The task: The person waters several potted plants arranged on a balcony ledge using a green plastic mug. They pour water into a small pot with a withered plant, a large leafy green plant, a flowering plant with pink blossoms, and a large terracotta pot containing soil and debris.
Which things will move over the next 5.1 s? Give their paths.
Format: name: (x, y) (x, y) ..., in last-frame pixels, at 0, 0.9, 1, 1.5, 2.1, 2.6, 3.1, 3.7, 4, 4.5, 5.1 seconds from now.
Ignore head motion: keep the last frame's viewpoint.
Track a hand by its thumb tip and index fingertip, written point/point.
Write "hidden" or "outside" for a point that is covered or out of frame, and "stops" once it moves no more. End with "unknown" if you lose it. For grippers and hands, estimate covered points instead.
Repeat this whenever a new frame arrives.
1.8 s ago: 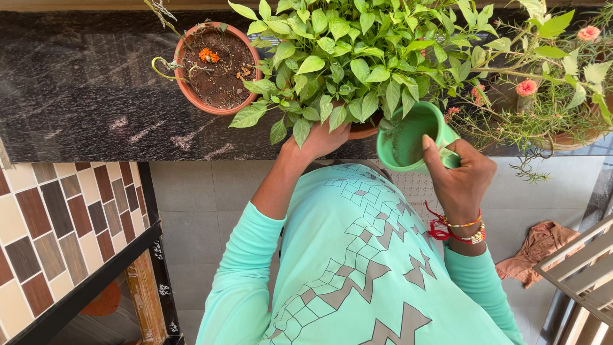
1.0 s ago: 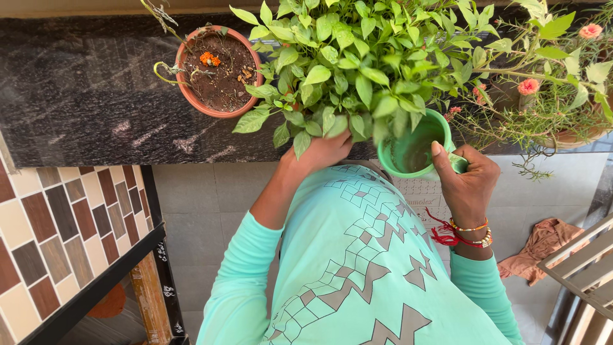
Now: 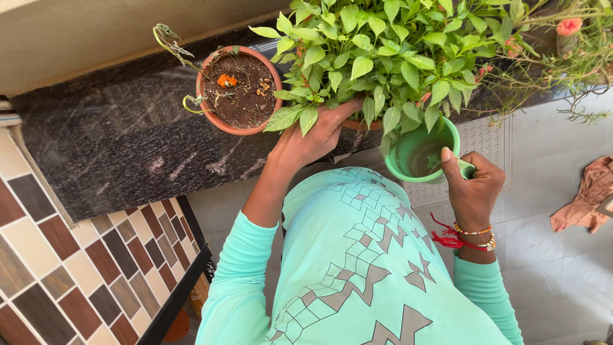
green plastic mug: (423, 150) (444, 139) (449, 139) (456, 139) (430, 151) (432, 145) (419, 150) (409, 146) (423, 146) (430, 143) (426, 154)
left hand: (336, 119)/(360, 97) (355, 145)/(374, 131) (362, 154)/(380, 147) (375, 142)/(379, 130) (340, 124)/(358, 103) (339, 124)/(359, 103) (333, 120)/(360, 102) (335, 122)/(360, 100) (338, 127)/(357, 105) (337, 167)/(364, 147) (324, 150)/(317, 119)
right hand: (445, 152)/(456, 176) (465, 136)/(478, 159) (471, 136)/(483, 158) (467, 131)/(479, 143) (452, 148)/(461, 174) (446, 136)/(458, 163) (440, 146)/(451, 171) (425, 133)/(438, 156) (444, 143)/(454, 169) (444, 137)/(455, 160) (447, 152)/(458, 176)

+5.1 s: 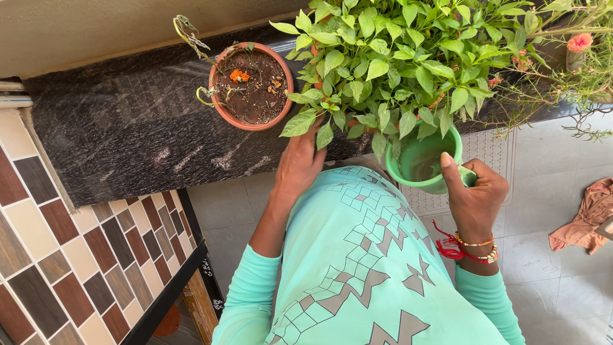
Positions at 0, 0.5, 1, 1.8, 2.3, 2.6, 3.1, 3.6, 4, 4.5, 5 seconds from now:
green plastic mug: (425, 158) (426, 146) (436, 150) (411, 164) (354, 162) (309, 154) (262, 126) (256, 117) (261, 116) (263, 117) (272, 120)
left hand: (323, 150)/(318, 119) (340, 147)/(341, 121) (335, 148)/(339, 127) (307, 146)/(306, 136) (239, 131)/(218, 126) (236, 127)/(217, 117) (236, 127)/(220, 112) stops
right hand: (445, 157)/(456, 181) (444, 143)/(456, 170) (455, 150)/(465, 176) (435, 166)/(442, 185) (375, 163)/(389, 178) (327, 155)/(343, 172) (266, 127)/(282, 128) (255, 118)/(281, 132) (267, 114)/(290, 132) (262, 116)/(288, 131) (282, 117)/(304, 138)

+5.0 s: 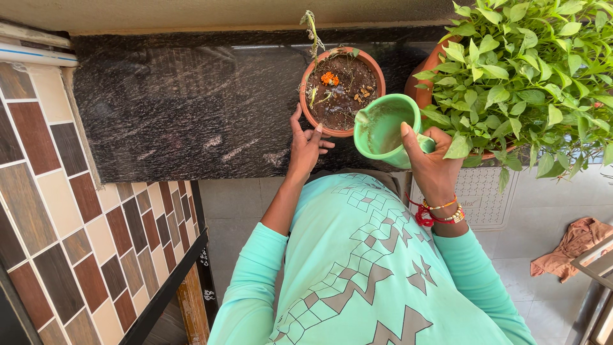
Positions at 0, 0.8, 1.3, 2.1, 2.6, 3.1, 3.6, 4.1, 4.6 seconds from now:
right hand: (403, 127)/(417, 151) (397, 125)/(415, 148) (405, 135)/(418, 154) (399, 125)/(413, 139) (406, 134)/(417, 151) (401, 135)/(415, 152) (389, 147)/(404, 155) (390, 135)/(406, 146) (404, 149)/(410, 147)

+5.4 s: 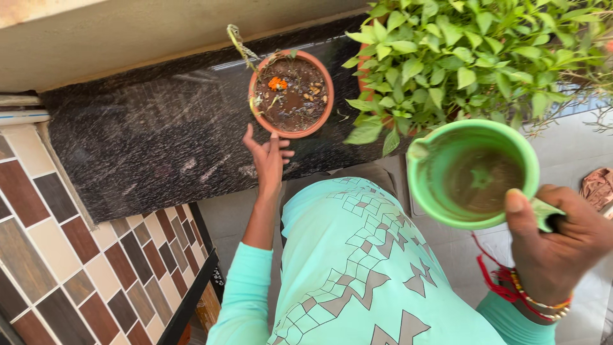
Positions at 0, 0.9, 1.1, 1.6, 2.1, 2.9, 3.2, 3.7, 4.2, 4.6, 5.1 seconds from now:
green plastic mug: (473, 174) outside outside outside (601, 53) (584, 71) (596, 58) outside (587, 72) (594, 69) (590, 54)
left hand: (273, 135)/(250, 127) (382, 138)/(373, 130) (387, 134)/(374, 118) (386, 130)/(372, 119) (383, 137)/(374, 131) (378, 142)/(374, 133) (379, 144)/(374, 128) (377, 146)/(365, 140) (382, 140)/(375, 123) (375, 145)/(369, 127) (374, 147)/(362, 121)
right hand: (513, 193)/(524, 216) outside outside outside outside (612, 111)/outside outside outside (607, 113)/outside outside outside

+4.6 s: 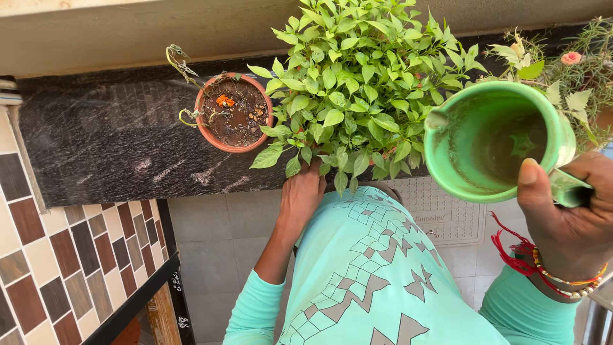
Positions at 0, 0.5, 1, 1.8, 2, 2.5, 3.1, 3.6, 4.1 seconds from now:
green plastic mug: (497, 142) (488, 129) (506, 140) (510, 134) (514, 126) (504, 120) (493, 114) (518, 128) (505, 114)
right hand: (528, 176)/(552, 194) (510, 161)/(540, 183) (537, 176)/(561, 192) (539, 177)/(562, 187) (523, 169)/(549, 178) (529, 165)/(552, 173) (523, 155)/(549, 166) (556, 159)/(551, 137) (550, 134)/(546, 131)

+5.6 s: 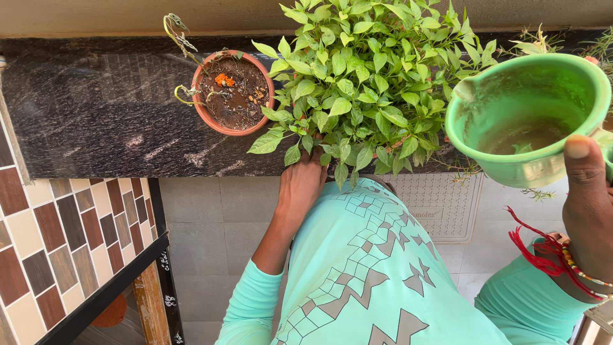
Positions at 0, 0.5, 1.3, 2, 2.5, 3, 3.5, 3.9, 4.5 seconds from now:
green plastic mug: (528, 118) (506, 110) (500, 118) (504, 125) (468, 130) (485, 137) (473, 138) (485, 146) (482, 153)
right hand: (576, 138)/(574, 108) (548, 120)/(563, 120) (536, 142)/(551, 145) (548, 160)/(562, 160) (505, 167)/(531, 166) (516, 174)/(541, 174) (512, 181)/(536, 174) (516, 189)/(543, 185) (520, 199)/(541, 184)

